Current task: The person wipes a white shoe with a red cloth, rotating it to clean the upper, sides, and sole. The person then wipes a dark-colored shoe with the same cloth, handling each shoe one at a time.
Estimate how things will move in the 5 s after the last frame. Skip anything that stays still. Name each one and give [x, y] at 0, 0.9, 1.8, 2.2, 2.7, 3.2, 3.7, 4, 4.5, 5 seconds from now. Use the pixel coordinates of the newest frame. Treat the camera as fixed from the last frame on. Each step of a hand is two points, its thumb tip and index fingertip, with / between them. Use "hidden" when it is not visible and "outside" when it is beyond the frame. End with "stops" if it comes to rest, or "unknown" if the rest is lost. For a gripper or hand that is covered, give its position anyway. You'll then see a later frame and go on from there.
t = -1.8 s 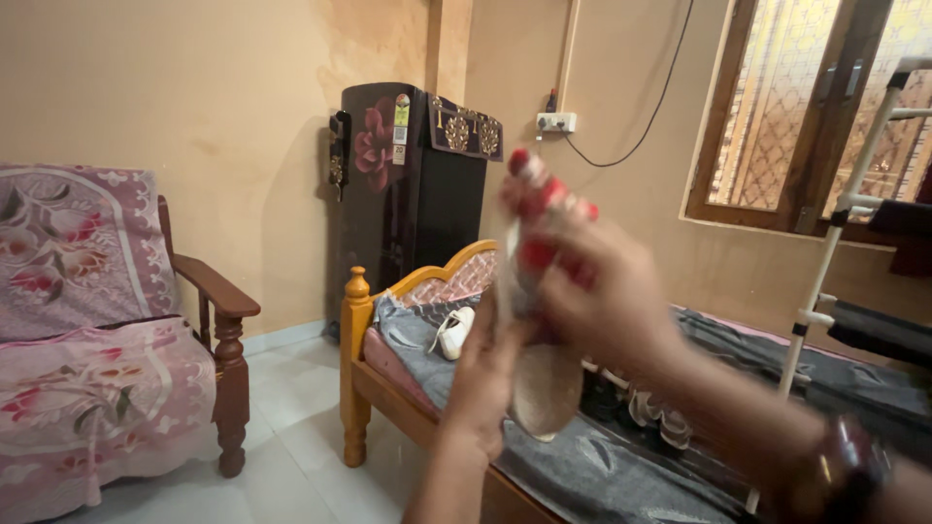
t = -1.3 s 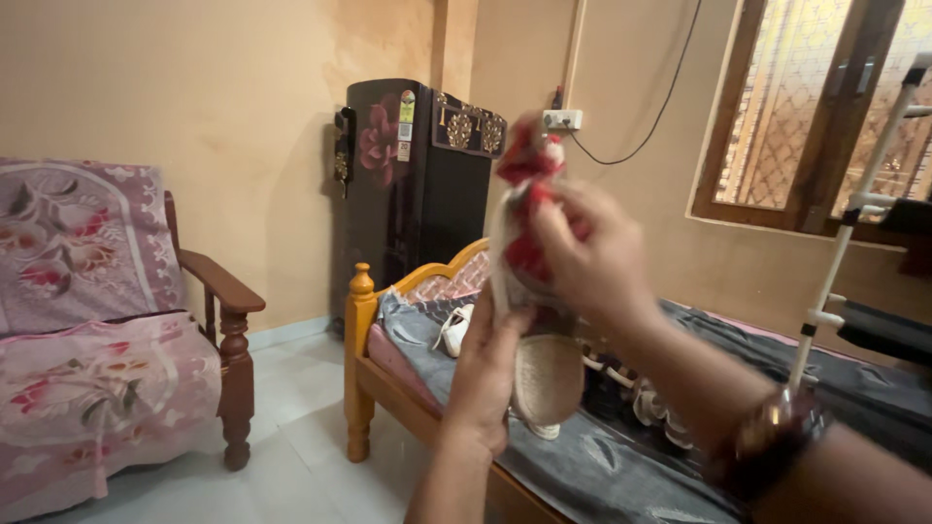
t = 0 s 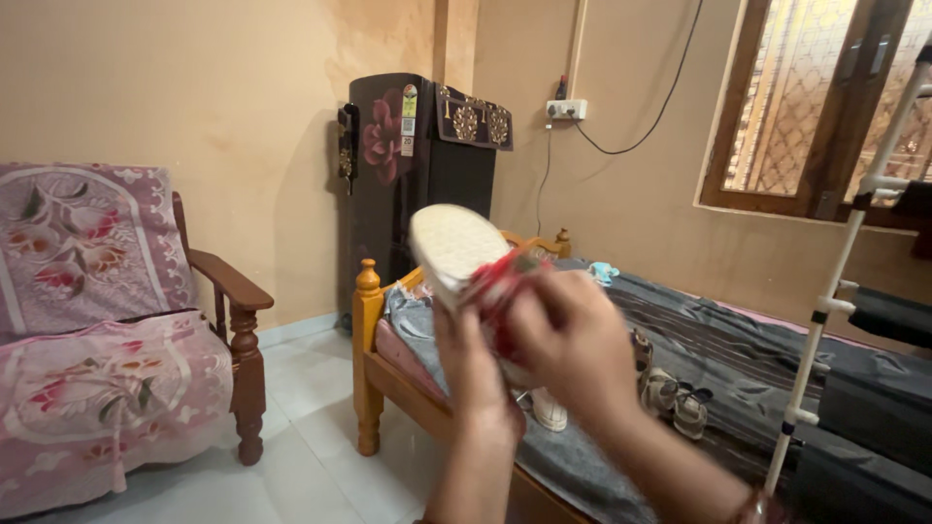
white strap shoe: [466, 277] [497, 301] [587, 295] [569, 337] [590, 325] [612, 318] [603, 332] [606, 328] [613, 336] [562, 302]
red patterned cloth: [502, 294] [483, 344] [533, 365] [573, 279] [607, 218] [648, 194] [560, 240] [587, 219] [587, 232] [625, 266]
left hand: [458, 296]/[470, 266] [485, 304]/[536, 298] [530, 305]/[579, 297] [520, 312]/[579, 306] [524, 306]/[582, 303] [566, 321]/[590, 299] [613, 342]/[602, 302] [615, 342]/[602, 294] [627, 351]/[618, 312] [525, 307]/[520, 297]
right hand: [508, 296]/[511, 279] [518, 348]/[528, 295] [558, 362]/[569, 352] [593, 310]/[598, 299] [614, 225]/[614, 225] [638, 192]/[639, 193] [573, 240]/[579, 239] [588, 220]/[589, 217] [613, 219]/[626, 218] [611, 253]/[629, 237]

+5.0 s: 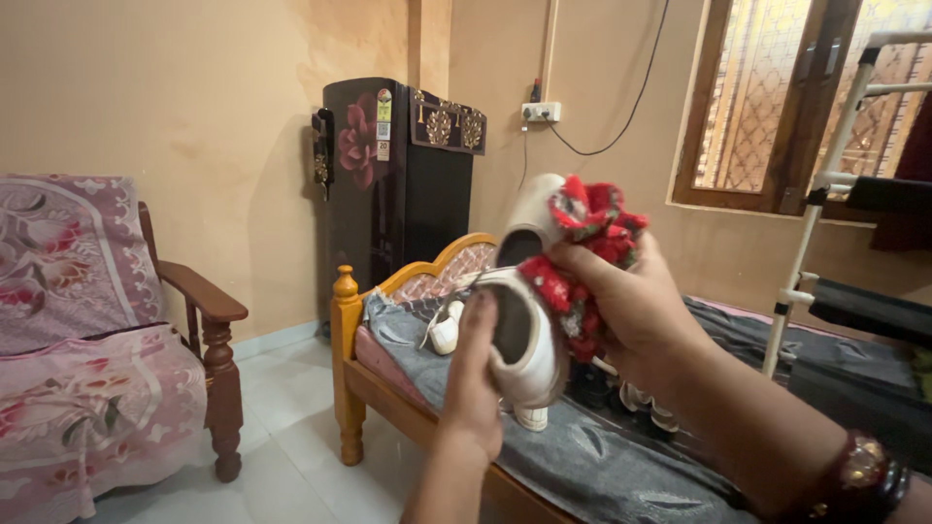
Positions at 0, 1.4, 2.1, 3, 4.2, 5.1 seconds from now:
white strap shoe: [527, 298] [528, 345] [479, 332] [471, 365] [499, 298] [459, 312]
red patterned cloth: [585, 259] [538, 296] [517, 330] [508, 448] [549, 283] [492, 276]
left hand: [488, 305]/[487, 294] [500, 318]/[526, 280] [446, 311]/[483, 290] [472, 392]/[462, 365] [498, 287]/[488, 272] [442, 296]/[490, 265]
right hand: [570, 247]/[590, 230] [537, 332]/[538, 292] [498, 299]/[473, 291] [500, 419]/[530, 377] [529, 252]/[529, 244] [466, 294]/[466, 260]

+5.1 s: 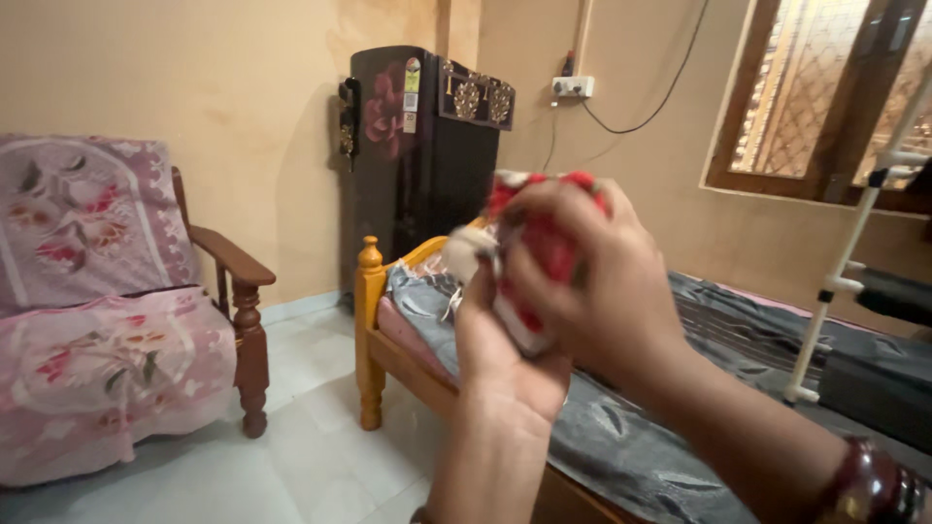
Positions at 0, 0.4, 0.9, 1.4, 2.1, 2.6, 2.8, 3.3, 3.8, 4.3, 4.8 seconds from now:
white strap shoe: [495, 279] [500, 281] [575, 224] [573, 208] [611, 300] [594, 311] [539, 333] [589, 333] [587, 354] [616, 333] [623, 333]
red patterned cloth: [539, 240] [553, 235] [581, 282] [582, 287] [683, 183] [654, 174] [584, 237] [643, 212] [606, 209] [638, 208] [645, 203]
left hand: [478, 262]/[529, 234] [478, 256]/[525, 235] [540, 275]/[576, 264] [528, 280]/[567, 253] [545, 261]/[612, 265] [536, 267]/[598, 281] [501, 259]/[591, 260] [549, 287]/[599, 305] [623, 344]/[592, 261] [634, 351]/[579, 251] [589, 317]/[587, 266]
right hand: [512, 257]/[512, 223] [544, 242]/[554, 199] [575, 356]/[547, 324] [598, 358]/[571, 347] [649, 191]/[670, 165] [637, 172]/[629, 168] [601, 283]/[596, 281] [637, 182]/[624, 180] [584, 262]/[581, 248] [622, 203]/[622, 196] [644, 189]/[654, 182]

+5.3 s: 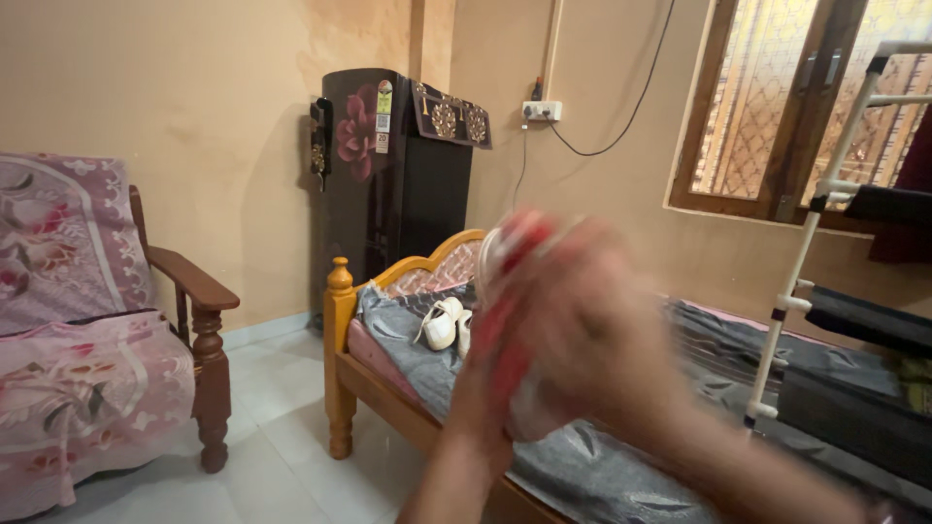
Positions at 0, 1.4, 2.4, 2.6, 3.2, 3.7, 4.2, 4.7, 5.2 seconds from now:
white strap shoe: [517, 327] [485, 280] [525, 309] [533, 314] [544, 372] [547, 352] [554, 365] [542, 372] [510, 298]
red patterned cloth: [517, 298] [465, 322] [569, 370] [582, 348] [592, 277] [597, 261] [612, 269] [590, 288] [524, 349]
left hand: [493, 313]/[528, 302] [483, 342]/[479, 318] [458, 320]/[512, 300] [460, 313]/[547, 303] [490, 327]/[557, 331] [476, 324]/[551, 325] [484, 323]/[568, 317] [477, 317]/[500, 311] [456, 315]/[526, 305]
right hand: [534, 287]/[534, 263] [453, 405]/[437, 377] [573, 342]/[575, 334] [569, 341]/[567, 322] [594, 273]/[591, 253] [588, 226]/[586, 217] [613, 250]/[609, 237] [564, 296]/[605, 252] [534, 391]/[520, 340]

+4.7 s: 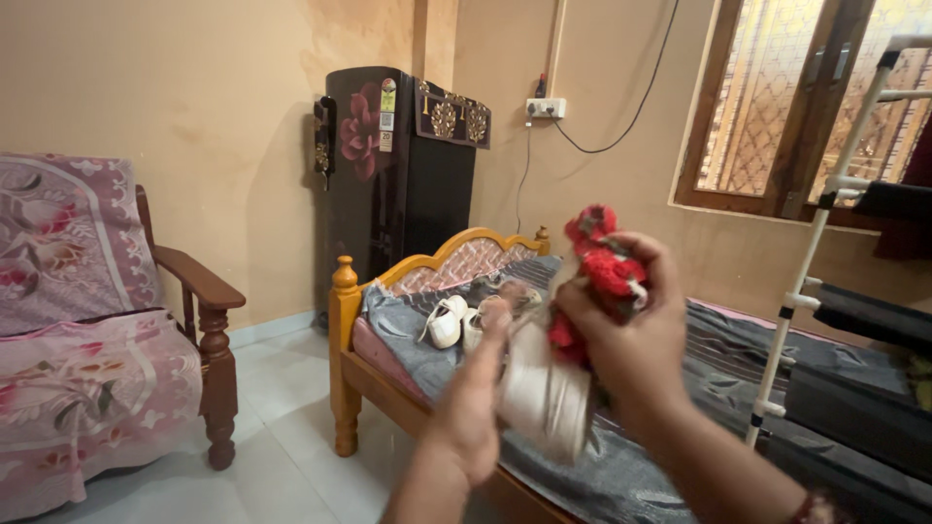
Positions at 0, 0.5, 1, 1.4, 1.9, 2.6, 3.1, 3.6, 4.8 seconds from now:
white strap shoe: [548, 364] [516, 290] [498, 310] [541, 339] [534, 336] [509, 329] [522, 345] [553, 303] [507, 339]
red patterned cloth: [597, 279] [530, 341] [465, 434] [581, 243] [575, 238] [537, 295] [572, 289] [531, 386] [617, 411]
left hand: [483, 309]/[506, 303] [461, 306]/[532, 297] [457, 313]/[505, 298] [488, 316]/[532, 301] [479, 315]/[528, 302] [477, 323]/[496, 298] [467, 323]/[535, 313] [498, 327]/[539, 313] [459, 331]/[475, 324]
right hand: [571, 288]/[612, 243] [541, 383]/[526, 331] [476, 450]/[460, 415] [565, 243]/[593, 196] [561, 241]/[574, 202] [542, 310]/[550, 277] [564, 288]/[572, 259] [529, 382]/[533, 333] [569, 402]/[582, 375]

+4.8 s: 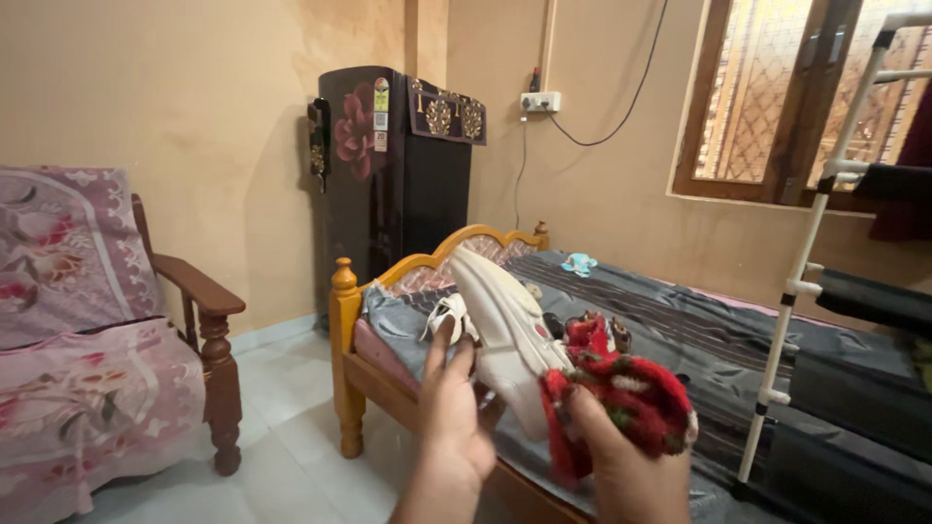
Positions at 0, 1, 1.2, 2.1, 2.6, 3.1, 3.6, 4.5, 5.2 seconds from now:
white strap shoe: [507, 332] [483, 350] [543, 385] [601, 247] [734, 160] outside outside outside outside
red patterned cloth: [619, 400] [534, 395] [587, 278] [678, 252] [833, 161] outside outside outside outside
left hand: [459, 326]/[474, 318] [452, 311]/[516, 308] [494, 334]/[576, 341] [566, 227]/[569, 230] [704, 158]/[672, 159] outside/[858, 93] outside outside outside
right hand: [571, 392]/[583, 366] [517, 429]/[510, 364] [593, 279]/[584, 228] [632, 245]/[637, 218] [785, 173]/[786, 148] outside outside outside outside

